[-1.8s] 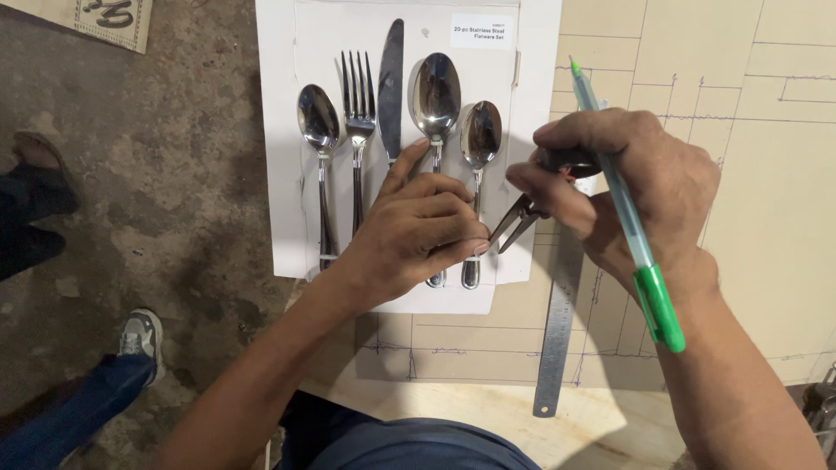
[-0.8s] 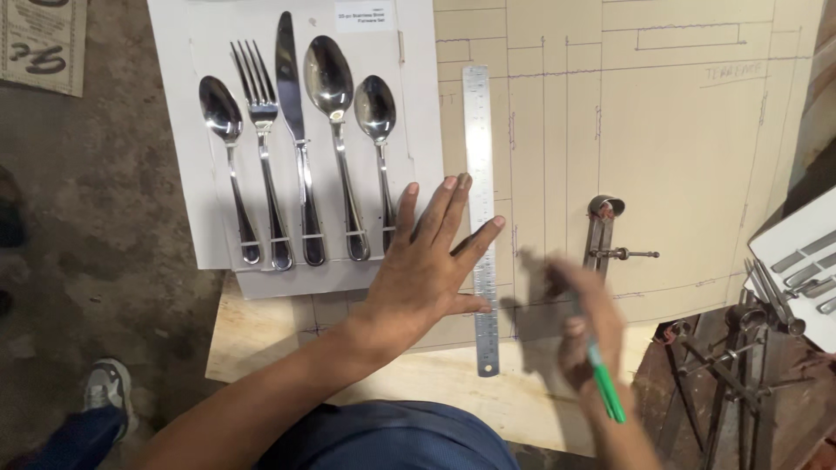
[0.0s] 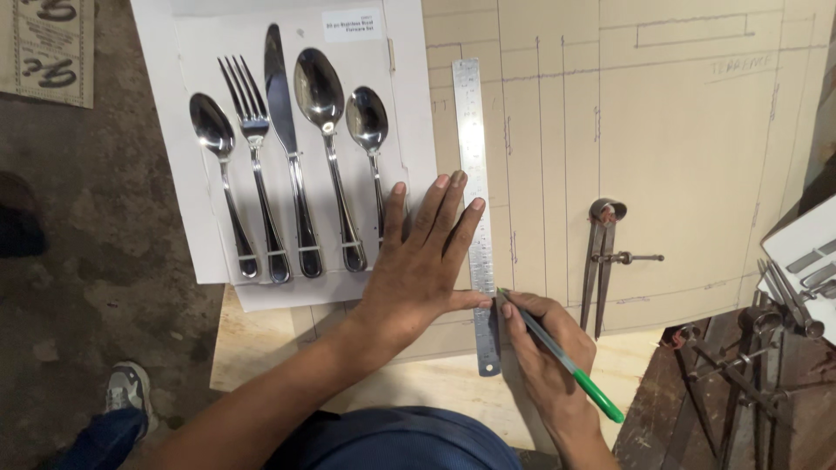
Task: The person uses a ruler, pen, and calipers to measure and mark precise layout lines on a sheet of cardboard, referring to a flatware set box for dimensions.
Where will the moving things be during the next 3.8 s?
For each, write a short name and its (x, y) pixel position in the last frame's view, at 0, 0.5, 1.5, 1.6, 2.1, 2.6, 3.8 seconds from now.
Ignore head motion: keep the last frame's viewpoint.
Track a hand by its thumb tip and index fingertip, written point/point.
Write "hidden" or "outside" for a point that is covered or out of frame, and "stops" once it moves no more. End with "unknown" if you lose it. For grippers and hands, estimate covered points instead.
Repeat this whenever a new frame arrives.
green pen: (560, 355) (560, 350) (581, 322) (611, 281) (575, 195) (600, 216) (569, 330)
left hand: (490, 311)/(477, 198) (493, 303)/(475, 189) (495, 297)/(481, 185) stops
right hand: (508, 306)/(516, 299) (510, 301)/(517, 292) (521, 285)/(524, 280) (531, 240)/(537, 235) (512, 169)/(518, 155) (531, 191)/(534, 174) (522, 299)/(522, 283)

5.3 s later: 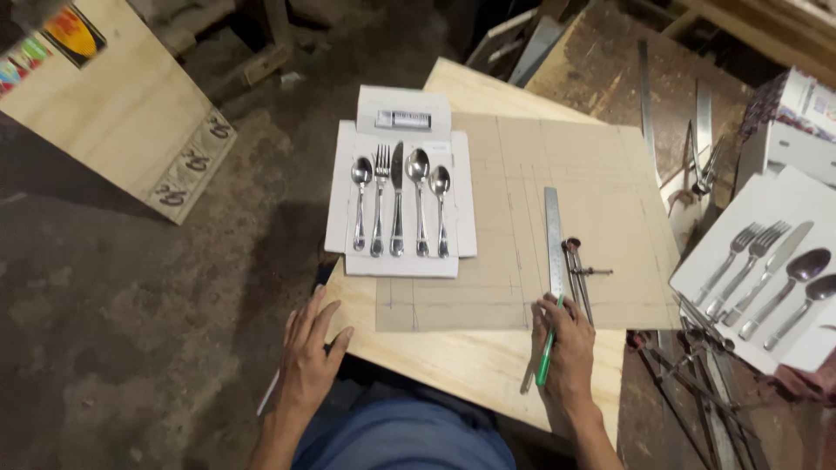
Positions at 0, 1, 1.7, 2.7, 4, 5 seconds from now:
green pen: (550, 339) (568, 354) (566, 341) (562, 345) (564, 221) (550, 327)
steel ruler: (555, 281) (495, 272) (499, 259) (501, 258) (501, 258) (553, 306)
left hand: (349, 332)/(334, 303) (506, 318)/(484, 232) (512, 307)/(494, 225) (516, 303)/(496, 221) (514, 306)/(495, 226) (399, 250)/(394, 231)
right hand: (540, 322)/(542, 305) (537, 328)/(536, 317) (526, 316)/(527, 311) (523, 322)/(524, 319) (522, 215)/(521, 213) (541, 312)/(528, 290)

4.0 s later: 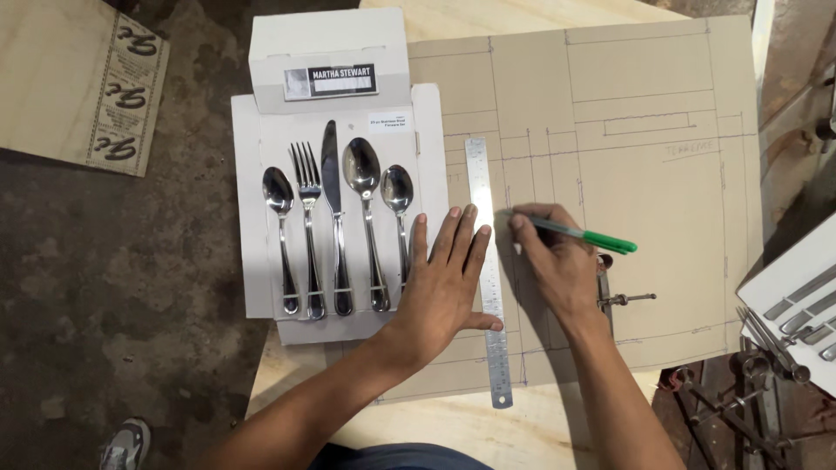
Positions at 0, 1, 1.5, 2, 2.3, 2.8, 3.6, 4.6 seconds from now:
green pen: (572, 232) (545, 358) (535, 367) (530, 362) stops
steel ruler: (490, 272) (548, 333) (549, 352) (532, 245) stops
spring dividers with stem handle: (772, 345) (772, 345) (772, 345) (772, 345) (772, 345) (772, 345) (777, 364) (463, 230)
white flatware set box with cutlery: (334, 198) (334, 198) (380, 194) (372, 200) (364, 197) stops
left hand: (502, 331)/(481, 226) (355, 270)/(344, 250) (321, 219)/(275, 174) (340, 243)/(307, 199) (392, 309)/(382, 269) (401, 329)/(406, 280) (392, 350)/(400, 301) (448, 251)/(457, 270)
right hand: (515, 218)/(515, 210) (536, 332)/(521, 309) (532, 358)/(527, 337) (429, 383)/(421, 364) (547, 369)/(531, 350) (626, 332)/(633, 307) (792, 400)/(827, 384) (470, 286)/(455, 263)

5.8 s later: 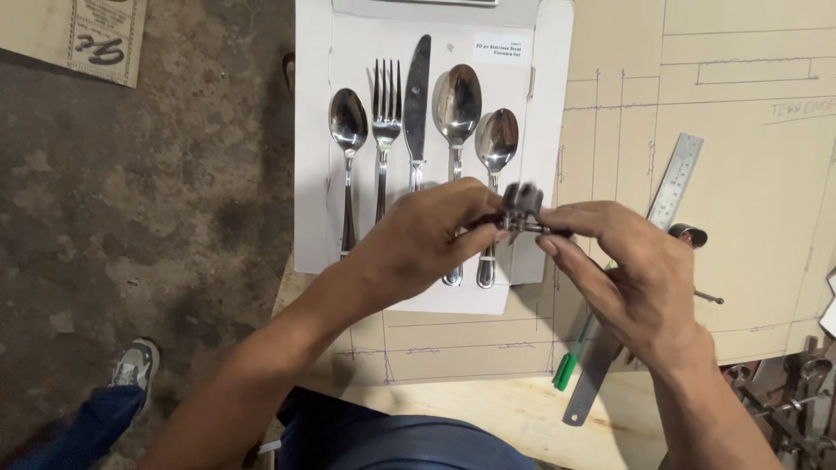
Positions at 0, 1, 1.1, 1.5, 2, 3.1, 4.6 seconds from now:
spring dividers with stem handle: (517, 219) (523, 202) (513, 209) (515, 217) (519, 217) (526, 224) (513, 322)
left hand: (503, 234)/(492, 223) (515, 217)/(513, 215) (509, 223)/(496, 222) (507, 238)/(494, 229) (507, 234)/(506, 222) (503, 240)/(492, 226) (497, 306)/(501, 299)
right hand: (551, 249)/(553, 218) (544, 230)/(549, 194) (541, 232)/(540, 203) (539, 242)/(542, 211) (541, 239)/(545, 209) (543, 243)/(553, 217) (530, 328)/(538, 303)

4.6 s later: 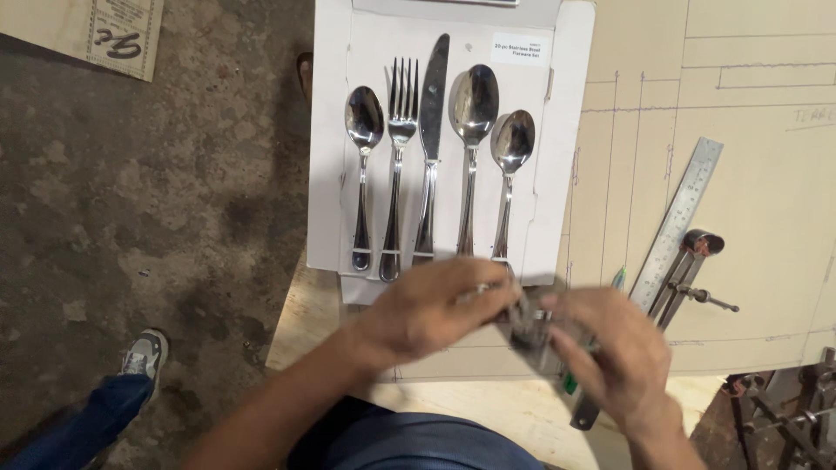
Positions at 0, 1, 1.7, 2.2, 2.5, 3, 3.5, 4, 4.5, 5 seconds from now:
spring dividers with stem handle: (525, 320) (518, 203) (520, 206) (519, 205) (540, 230) (533, 187) (521, 190) stops
left hand: (509, 303)/(513, 296) (506, 228)/(502, 213) (508, 225)/(497, 217) (504, 230)/(500, 222) (520, 247)/(506, 233) (461, 322)/(472, 293) (457, 318)/(473, 292) (481, 291)/(484, 250) (512, 216)/(488, 224) (515, 217)/(484, 226)
right hand: (542, 326)/(551, 301) (545, 228)/(547, 192) (540, 228)/(544, 201) (540, 225)/(534, 208) (548, 246)/(570, 167) (542, 172)/(539, 131) (533, 179)/(529, 144) (532, 182)/(527, 145) (531, 183)/(521, 137) (531, 194)/(528, 141)

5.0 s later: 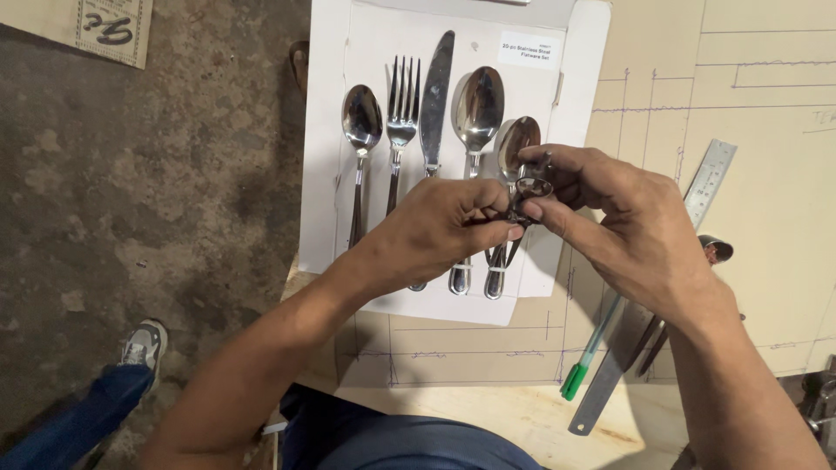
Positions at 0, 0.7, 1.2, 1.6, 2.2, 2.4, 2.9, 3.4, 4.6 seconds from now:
spring dividers with stem handle: (520, 209) (524, 211) (521, 208) (522, 207) (526, 210) (526, 210) (529, 212) (507, 336) (503, 353)
left hand: (516, 232)/(485, 240) (516, 231)/(497, 232) (515, 228)/(495, 231) (515, 227)/(492, 234) (518, 231)/(492, 236) (519, 232)/(493, 234) (521, 234)/(491, 233) (510, 320)/(510, 308) (492, 343)/(504, 331)
right hand: (535, 211)/(532, 154) (555, 234)/(554, 195) (551, 232)/(550, 202) (550, 233)/(549, 199) (551, 232)/(549, 205) (551, 227)/(550, 203) (552, 227)/(551, 207) (529, 356)/(531, 323) (520, 371)/(531, 345)

